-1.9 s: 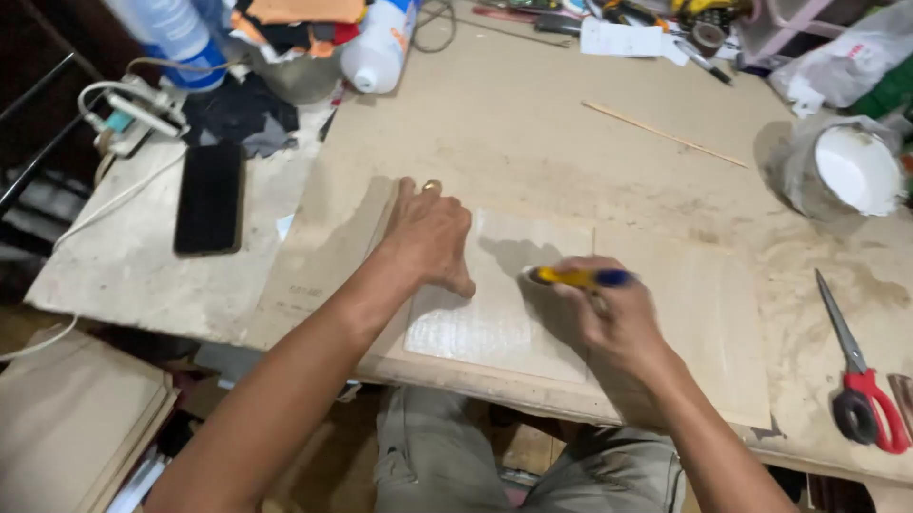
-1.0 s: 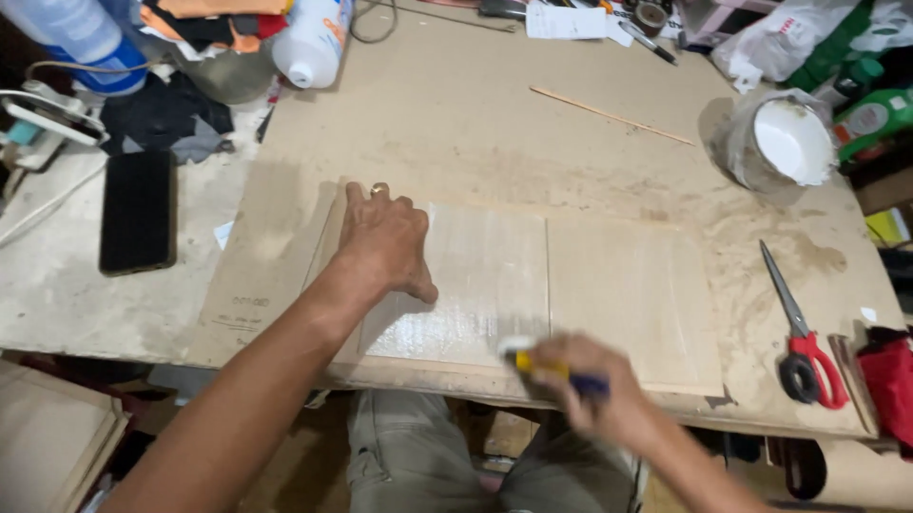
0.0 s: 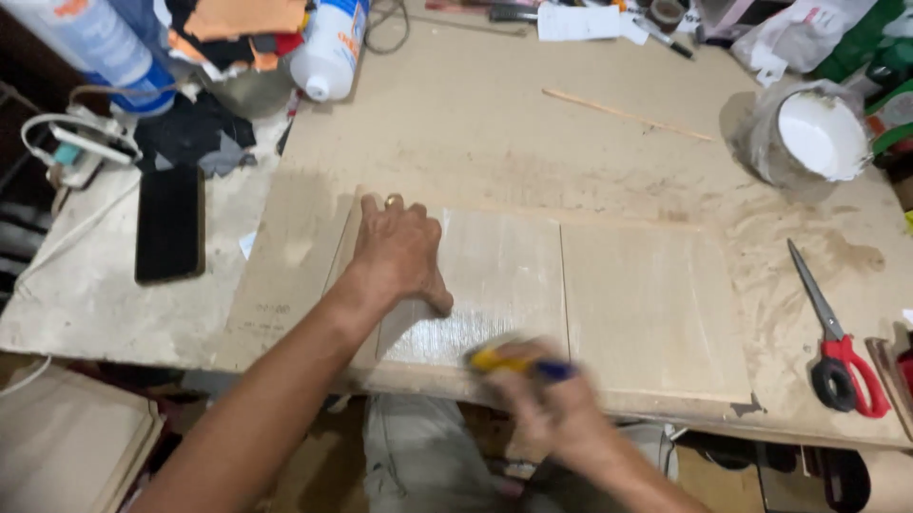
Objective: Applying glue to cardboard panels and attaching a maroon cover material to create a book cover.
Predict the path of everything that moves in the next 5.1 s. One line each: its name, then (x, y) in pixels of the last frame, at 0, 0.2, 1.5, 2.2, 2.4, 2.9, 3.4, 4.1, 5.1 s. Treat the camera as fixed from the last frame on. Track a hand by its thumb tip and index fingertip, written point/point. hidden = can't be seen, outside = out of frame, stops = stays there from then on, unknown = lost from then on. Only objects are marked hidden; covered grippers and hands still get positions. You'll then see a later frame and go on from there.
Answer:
yellow and blue paintbrush: (514, 363) (558, 362) (441, 209) (864, 217) (867, 229) stops
square cardboard panel: (646, 309) (646, 309) (646, 309) (646, 309) (646, 309) (646, 309) (657, 316) (677, 321) (651, 312)
left hand: (444, 312)/(421, 259) (449, 307)/(428, 257) (448, 310)/(431, 282) (457, 307)/(433, 263) (441, 295)/(439, 266) (562, 357)/(571, 308) (562, 360)/(568, 306) (558, 366)/(570, 295) (555, 363)/(561, 303)
right hand: (499, 375)/(494, 358) (551, 350)/(542, 360) (429, 233)/(437, 223) (856, 206)/(858, 206) (825, 205)/(818, 222) (769, 306)/(751, 297) (753, 304)/(745, 298) (774, 334)/(775, 307) (726, 322)/(744, 303)

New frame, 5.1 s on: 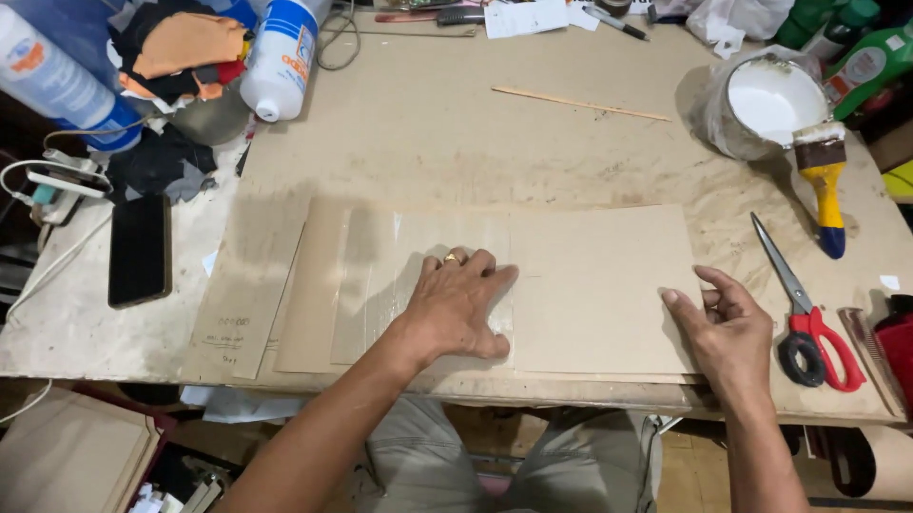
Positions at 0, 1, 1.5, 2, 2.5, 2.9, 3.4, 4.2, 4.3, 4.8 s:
thin wooden stick: (582, 104) (582, 104) (582, 104) (582, 104) (582, 104) (582, 104) (582, 104) (523, 285) (524, 304) (530, 295)
square cardboard panel: (601, 291) (597, 291) (583, 291) (603, 294) (601, 293) (617, 302) (626, 289) stops
square cardboard panel: (424, 289) (424, 289) (424, 289) (424, 289) (424, 289) (424, 289) (412, 296) stops
long tan-backed cover sheet: (489, 291) (489, 291) (489, 291) (489, 291) (501, 293) (521, 301) (515, 294) stops
left hand: (497, 348)/(505, 288) (501, 347)/(505, 287) (500, 347)/(510, 280) (503, 345)/(512, 276) (356, 287)/(311, 242) (379, 306)/(338, 261) (338, 303)/(311, 264) (532, 326)/(522, 291) (534, 341)/(519, 296) (535, 350)/(531, 281)
right hand: (671, 294)/(693, 273) (669, 296)/(690, 270) (653, 297)/(682, 277) (695, 284)/(698, 275) (570, 297)/(580, 263) (597, 298)/(600, 256) (654, 129)/(651, 103) (535, 389)/(527, 368) (549, 386)/(544, 367) (550, 327)/(551, 286)

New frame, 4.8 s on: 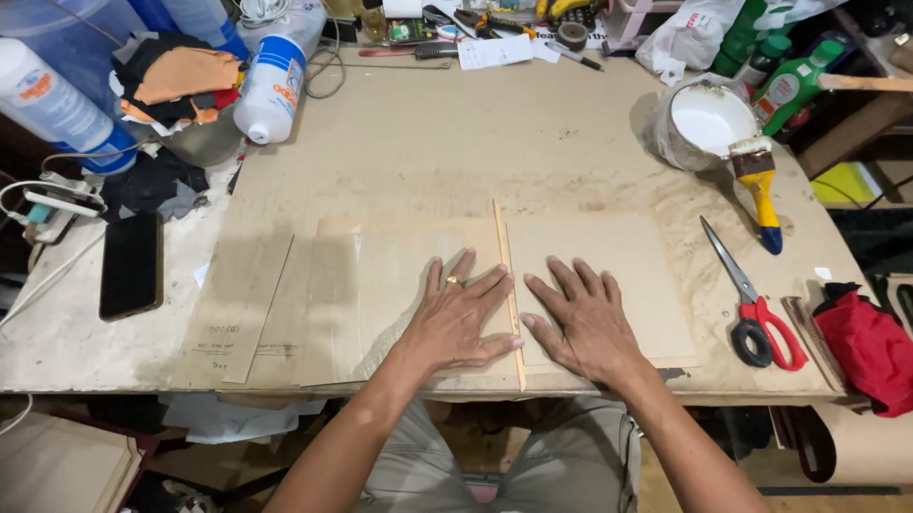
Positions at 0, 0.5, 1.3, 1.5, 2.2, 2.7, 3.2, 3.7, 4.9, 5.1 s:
narrow cardboard spine strip: (257, 308) (257, 308) (270, 283) (250, 288) (267, 248) (462, 266) (494, 279) stops
left hand: (514, 341)/(509, 280) (516, 352)/(509, 255) (259, 315)/(241, 309) (242, 303)/(240, 304) (275, 280)/(266, 259) (463, 283)/(458, 268) (488, 295)/(488, 285) stops
right hand: (528, 321)/(528, 285) (514, 319)/(508, 283) (512, 319)/(513, 285) (516, 316)/(511, 281) (507, 275)/(509, 245) (512, 322)/(508, 273) (514, 316)/(509, 294) (515, 312)/(509, 293) (506, 343)/(512, 293) (508, 345)/(513, 295)

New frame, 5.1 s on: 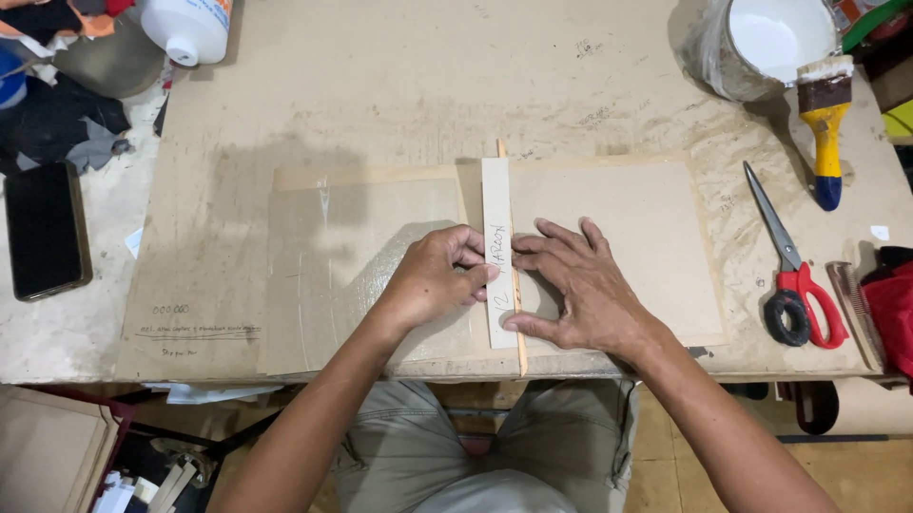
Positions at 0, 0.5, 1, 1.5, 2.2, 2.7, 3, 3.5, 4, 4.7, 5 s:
left hand: (487, 272)/(488, 255) (483, 307)/(492, 252) (477, 317)/(490, 258) (490, 266)/(507, 219) (482, 250)/(503, 223) (505, 359)/(502, 218) (507, 360)/(503, 219) (493, 336)/(504, 216) (482, 244)/(489, 211) (494, 223)/(508, 188) (486, 221)/(504, 191)
right hand: (507, 330)/(514, 269) (506, 332)/(512, 269) (507, 333)/(506, 267) (508, 327)/(507, 264) (500, 337)/(502, 266) (510, 328)/(503, 266) (509, 329)/(504, 265) (508, 338)/(506, 267) (503, 328)/(502, 261) (504, 322)/(499, 261) (501, 398)/(493, 344)

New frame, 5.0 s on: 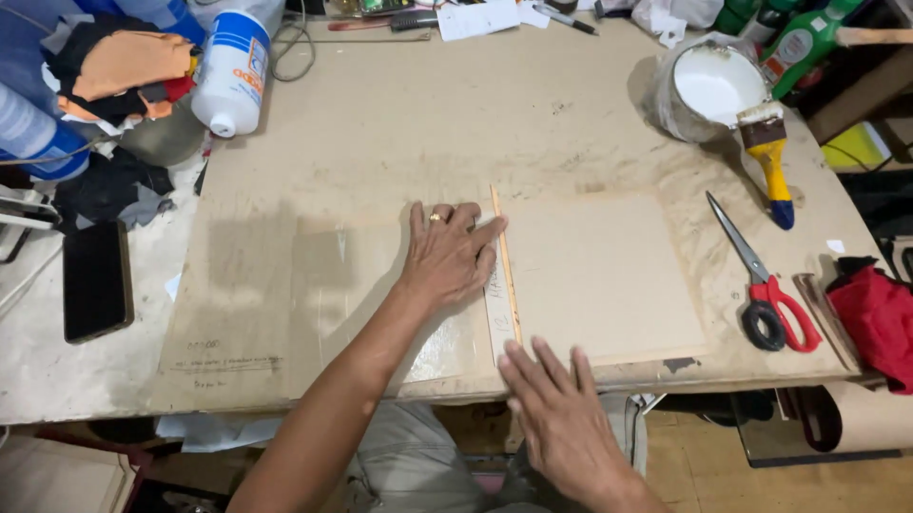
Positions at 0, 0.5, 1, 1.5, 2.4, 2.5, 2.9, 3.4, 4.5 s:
thin wooden stick: (509, 285) (509, 285) (520, 289) (628, 203) (465, 308) (467, 305) (470, 297) (484, 294) (490, 288)
square cardboard panel: (382, 306) (382, 306) (391, 320) (382, 320) (369, 317) (361, 314) (361, 314) (361, 314) (337, 215)
left hand: (487, 250)/(502, 224) (503, 344)/(495, 253) (510, 348)/(495, 261) (478, 320)/(458, 225) (470, 339)/(457, 286) (470, 336)/(460, 281) (470, 331)/(464, 276) (488, 326)/(476, 253) (176, 247)/(209, 237)
right hand: (512, 408)/(501, 357) (536, 220)/(530, 206) (492, 194)/(491, 187) (772, 195)/(785, 219) (509, 394)/(503, 380) (540, 355)/(540, 346) (550, 323)/(550, 303) (573, 317)/(568, 298) (481, 205)/(475, 195)

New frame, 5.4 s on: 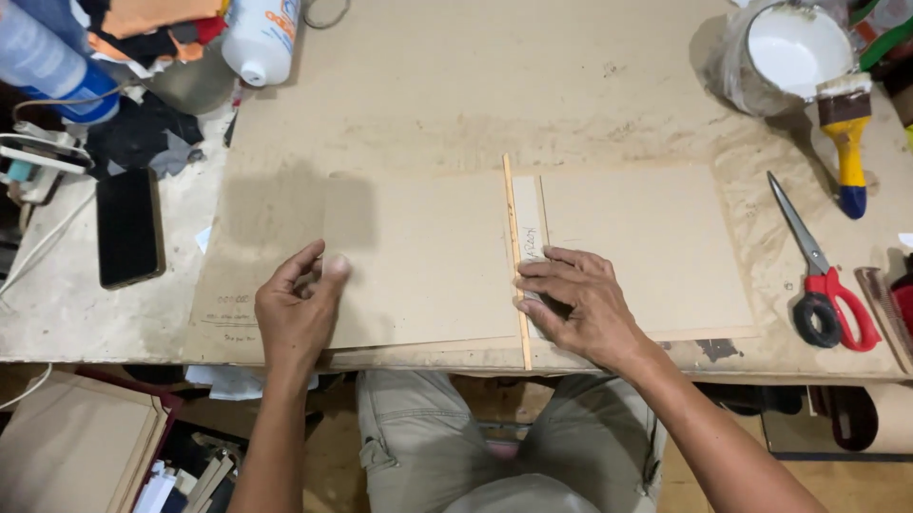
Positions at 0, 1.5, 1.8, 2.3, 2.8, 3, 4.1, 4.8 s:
left hand: (345, 263)/(322, 246) (353, 268)/(331, 246) (355, 265)/(333, 246) (353, 267)/(332, 248) (353, 265)/(331, 244) (355, 265)/(329, 249) (345, 290)/(332, 249) (416, 237)/(403, 216)
right hand: (522, 307)/(516, 286) (521, 305)/(519, 285) (505, 247)/(501, 217) (502, 243)/(505, 208) (516, 314)/(507, 246) (508, 328)/(512, 251) (445, 323)/(435, 264) (496, 168)/(492, 159)

